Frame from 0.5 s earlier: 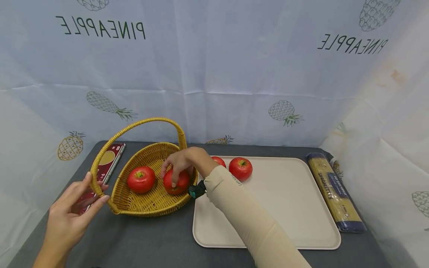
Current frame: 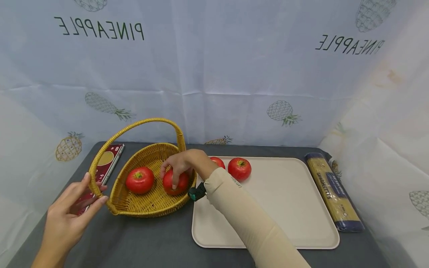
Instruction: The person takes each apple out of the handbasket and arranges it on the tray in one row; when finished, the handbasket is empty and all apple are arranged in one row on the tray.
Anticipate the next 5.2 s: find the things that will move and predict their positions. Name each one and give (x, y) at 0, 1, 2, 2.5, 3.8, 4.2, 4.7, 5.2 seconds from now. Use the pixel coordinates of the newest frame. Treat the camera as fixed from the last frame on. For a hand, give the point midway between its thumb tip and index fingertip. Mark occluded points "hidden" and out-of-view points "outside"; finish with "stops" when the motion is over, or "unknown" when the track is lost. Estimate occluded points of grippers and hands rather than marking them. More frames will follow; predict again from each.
red apple: (176, 183) (172, 176) (198, 166) (221, 160) (268, 162) (267, 170) stops
right hand: (165, 186) (162, 175) (189, 163) (214, 155) (267, 162) (266, 169) (266, 171) (270, 168)

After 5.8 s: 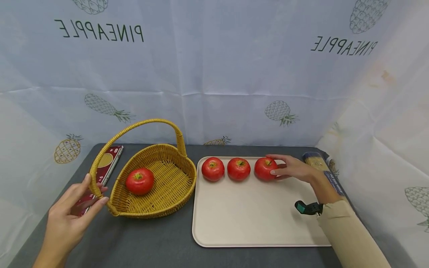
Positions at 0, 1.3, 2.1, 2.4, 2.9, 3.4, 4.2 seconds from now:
right hand: (270, 166) (272, 158) (251, 153) (237, 158) (217, 169) (195, 175) (160, 177)

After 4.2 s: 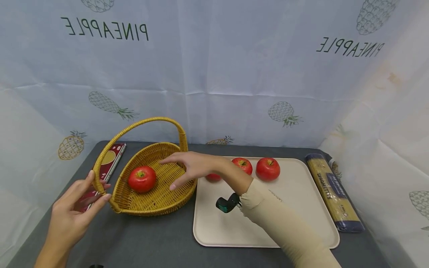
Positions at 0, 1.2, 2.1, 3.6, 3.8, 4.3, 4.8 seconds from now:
red apple: (143, 179) (143, 179) (145, 182) (157, 187) (159, 186) (160, 182) (165, 175)
right hand: (162, 176) (132, 179) (134, 188) (146, 193) (147, 192) (148, 186) (153, 179)

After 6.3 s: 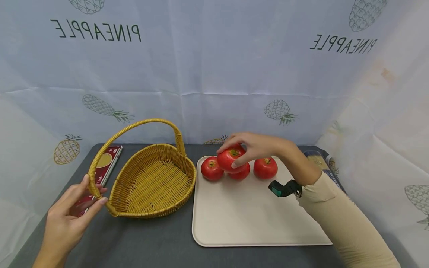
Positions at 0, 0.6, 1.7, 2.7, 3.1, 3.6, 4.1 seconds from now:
red apple: (232, 159) (273, 156) (294, 168) (290, 169) stops
right hand: (226, 161) (269, 158) (290, 166) (287, 166) (286, 165) (286, 165) (288, 157)

